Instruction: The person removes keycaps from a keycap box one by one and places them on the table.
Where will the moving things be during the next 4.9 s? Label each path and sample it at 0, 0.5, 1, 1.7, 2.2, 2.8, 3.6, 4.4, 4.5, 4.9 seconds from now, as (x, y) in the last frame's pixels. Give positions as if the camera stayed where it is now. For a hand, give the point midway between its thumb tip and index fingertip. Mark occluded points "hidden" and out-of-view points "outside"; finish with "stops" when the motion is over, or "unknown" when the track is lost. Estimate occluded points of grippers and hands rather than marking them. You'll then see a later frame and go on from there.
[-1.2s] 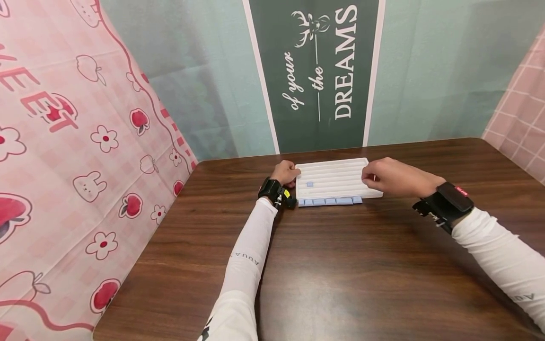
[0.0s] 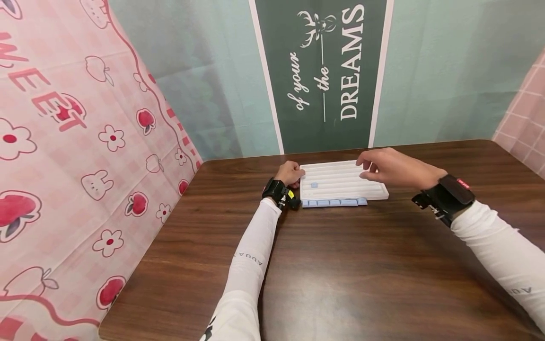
small light blue keycap: (314, 186) (314, 186) (314, 186) (314, 186) (314, 186) (315, 184) (321, 182) (327, 173) (330, 171) (337, 166)
right hand: (368, 173) (358, 170) (346, 174) (330, 183) (322, 187) (323, 189) (325, 184) (331, 178) (333, 176) (340, 171)

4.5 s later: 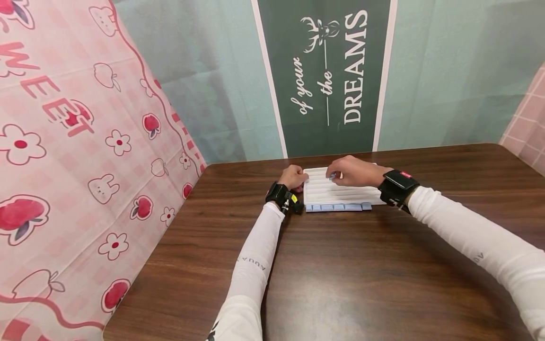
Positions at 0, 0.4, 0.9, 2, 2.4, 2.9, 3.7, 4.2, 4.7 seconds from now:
small light blue keycap: (334, 175) (340, 170) (351, 165) (368, 183) (372, 193) (375, 203) stops
right hand: (336, 180) (343, 175) (356, 169) (375, 187) (379, 196) (382, 206) stops

